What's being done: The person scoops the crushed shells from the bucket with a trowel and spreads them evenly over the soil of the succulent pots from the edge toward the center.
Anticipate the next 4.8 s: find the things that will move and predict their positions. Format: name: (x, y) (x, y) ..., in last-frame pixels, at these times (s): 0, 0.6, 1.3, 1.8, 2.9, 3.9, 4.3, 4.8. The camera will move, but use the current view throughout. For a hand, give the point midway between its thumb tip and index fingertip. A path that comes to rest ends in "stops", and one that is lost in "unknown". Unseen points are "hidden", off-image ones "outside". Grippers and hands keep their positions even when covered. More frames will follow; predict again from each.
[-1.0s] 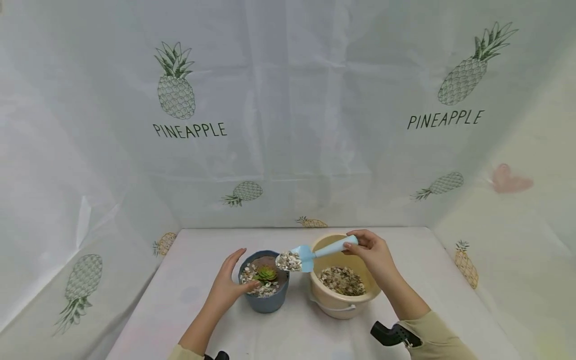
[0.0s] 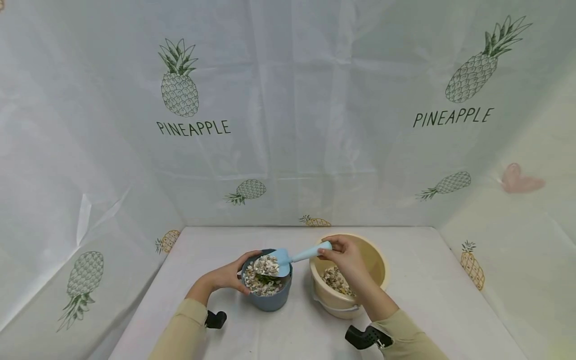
light blue plastic trowel: (291, 259) (289, 257) (288, 256) (282, 260) (272, 263) (268, 256) (267, 255) (270, 251)
right hand: (323, 249) (320, 247) (318, 245) (310, 246) (291, 245) (280, 238) (280, 236) (283, 234)

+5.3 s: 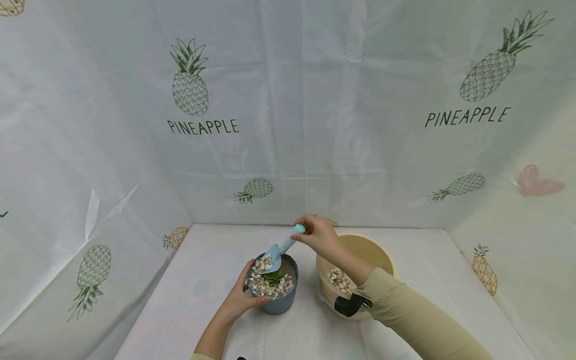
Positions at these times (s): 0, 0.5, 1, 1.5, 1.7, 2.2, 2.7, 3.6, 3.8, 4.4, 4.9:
light blue plastic trowel: (279, 252) (279, 255) (278, 252) (276, 251) (275, 252) (273, 254) (272, 256) (279, 261) (292, 253) (346, 242) (366, 255)
left hand: (261, 281) (261, 279) (262, 278) (262, 278) (261, 280) (258, 283) (258, 284) (256, 280) (265, 273) (318, 273) (335, 277)
right hand: (293, 235) (291, 237) (289, 234) (288, 234) (287, 234) (287, 235) (284, 241) (298, 251) (315, 246) (376, 239) (389, 253)

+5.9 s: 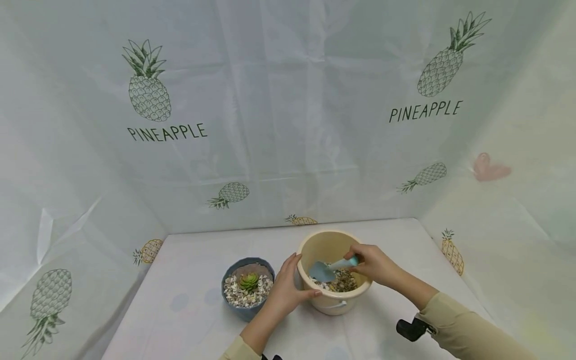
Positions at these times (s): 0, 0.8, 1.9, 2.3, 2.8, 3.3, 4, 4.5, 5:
light blue plastic trowel: (331, 267) (338, 276) (343, 264) (342, 253) (317, 254) (292, 264) (276, 273) (276, 278) (278, 279)
right hand: (351, 271) (356, 264) (375, 251) (377, 243) (353, 241) (328, 256) (310, 269) (310, 275) (311, 278)

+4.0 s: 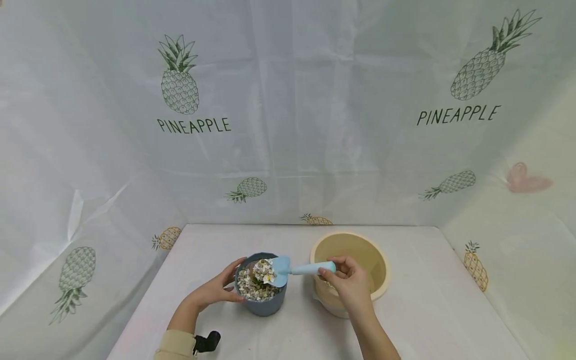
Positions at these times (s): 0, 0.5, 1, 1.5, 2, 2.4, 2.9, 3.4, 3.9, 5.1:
light blue plastic trowel: (292, 270) (291, 275) (293, 276) (293, 278) (293, 277) (288, 281) (282, 280) (276, 277) (268, 276) (265, 263)
left hand: (244, 280) (249, 278) (251, 281) (253, 284) (255, 288) (252, 289) (249, 290) stops
right hand: (326, 269) (326, 276) (327, 278) (326, 279) (328, 278) (322, 280) (309, 273) (294, 269) (278, 263) (273, 241)

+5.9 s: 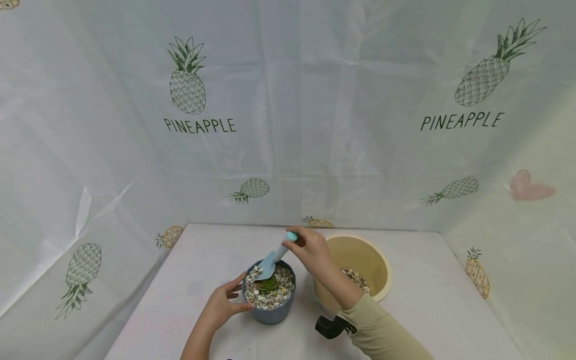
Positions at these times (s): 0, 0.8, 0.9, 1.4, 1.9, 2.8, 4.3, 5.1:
light blue plastic trowel: (274, 259) (272, 267) (272, 267) (273, 271) (269, 269) (289, 252) (359, 269) (350, 283)
left hand: (250, 293) (250, 294) (250, 294) (250, 294) (250, 293) (257, 277) (329, 279) (328, 279)
right hand: (284, 240) (285, 252) (285, 254) (290, 260) (286, 254) (310, 241) (375, 271) (368, 286)

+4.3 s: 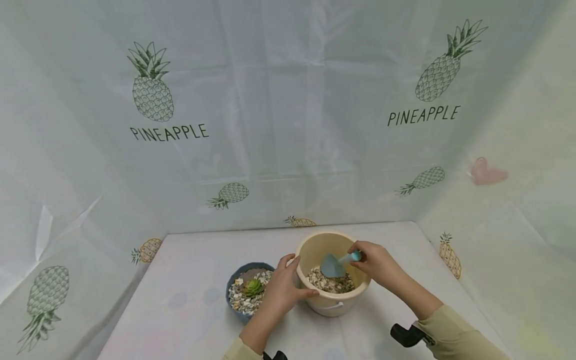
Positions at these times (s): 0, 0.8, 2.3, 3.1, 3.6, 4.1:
light blue plastic trowel: (339, 263) (331, 278) (342, 269) (342, 256) (324, 254) (303, 265)
left hand: (311, 276) (310, 276) (311, 279) (277, 273) (242, 283) (240, 294)
right hand: (354, 263) (349, 279) (374, 258) (379, 245) (360, 240) (337, 247)

